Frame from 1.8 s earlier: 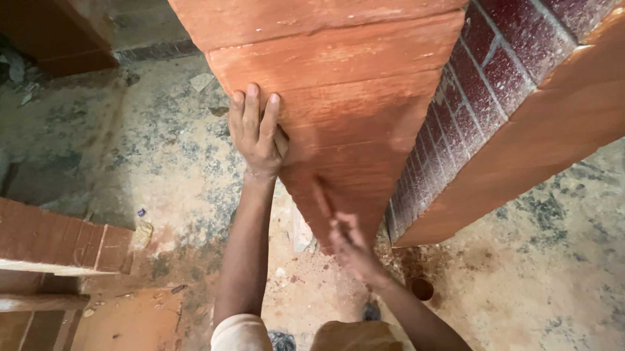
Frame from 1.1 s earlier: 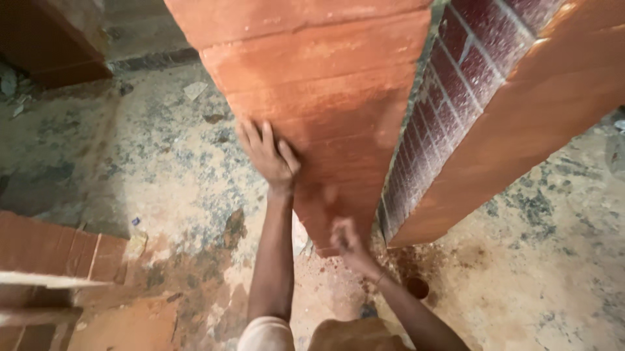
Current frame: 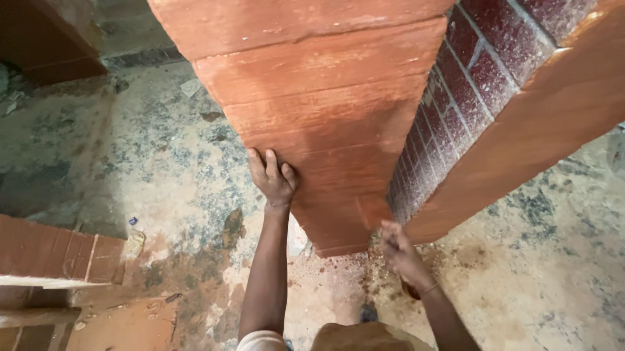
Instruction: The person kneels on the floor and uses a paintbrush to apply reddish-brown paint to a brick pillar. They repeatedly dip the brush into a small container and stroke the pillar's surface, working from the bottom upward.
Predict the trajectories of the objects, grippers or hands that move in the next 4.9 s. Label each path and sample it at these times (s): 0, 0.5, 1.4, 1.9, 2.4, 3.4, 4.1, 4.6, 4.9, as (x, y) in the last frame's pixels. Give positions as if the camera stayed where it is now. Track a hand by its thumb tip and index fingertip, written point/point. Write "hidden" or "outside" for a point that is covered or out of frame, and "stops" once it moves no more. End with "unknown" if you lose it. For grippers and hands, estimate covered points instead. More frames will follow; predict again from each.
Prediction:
wide paintbrush with wooden handle: (378, 220) (367, 167) (348, 165) (378, 186) (383, 203) (353, 214) (392, 121) (390, 191) (461, 77)
right hand: (381, 240)/(380, 223) (373, 209)/(375, 181) (355, 204)/(356, 175) (386, 218)/(386, 191) (379, 242)/(386, 208) (360, 241)/(357, 221) (398, 174)/(402, 127) (398, 217)/(399, 193) (469, 148)/(475, 97)

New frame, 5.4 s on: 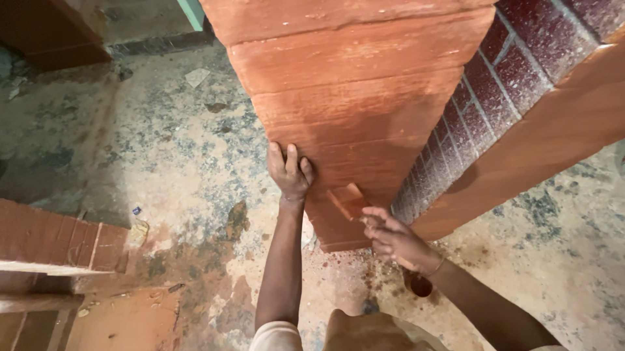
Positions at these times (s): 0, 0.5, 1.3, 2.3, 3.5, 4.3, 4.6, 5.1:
wide paintbrush with wooden handle: (355, 208) (469, 54) (357, 157) (443, 149) (371, 196) (404, 188) (410, 225) (316, 223)
left hand: (304, 158)/(292, 147) (304, 158)/(292, 148) (304, 159)/(293, 148) (295, 162)/(270, 150) (296, 158)/(272, 146) (296, 160)/(270, 148) (294, 158)/(267, 147) (300, 158)/(287, 144)
right hand: (371, 229)/(362, 213) (486, 120)/(484, 50) (381, 200)/(371, 162) (453, 197)/(451, 153) (372, 222)/(373, 201) (396, 209)/(405, 193) (406, 243)/(419, 231) (322, 243)/(324, 229)

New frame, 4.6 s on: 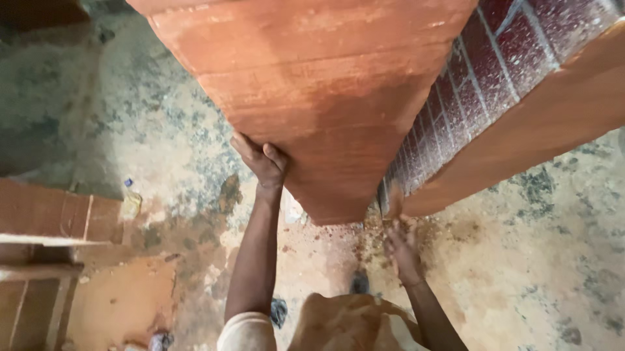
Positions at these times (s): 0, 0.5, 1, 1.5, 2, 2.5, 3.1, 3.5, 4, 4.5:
wide paintbrush with wooden handle: (395, 210) (296, 210) (421, 198) (299, 198) (378, 179) (414, 170) (291, 179) (454, 155) (313, 139) (361, 124)
left hand: (266, 144)/(235, 133) (272, 145)/(259, 128) (268, 148)/(249, 133) (264, 144)/(254, 135) (264, 145)/(258, 142) (266, 146)/(261, 143) stops
right hand: (390, 228)/(405, 215) (302, 229)/(305, 215) (416, 212)/(421, 206) (310, 221)/(310, 209) (363, 202)/(371, 193) (406, 196)/(410, 188) (306, 211)/(306, 197) (440, 185)/(446, 171) (332, 186)/(321, 160) (341, 161)/(343, 154)

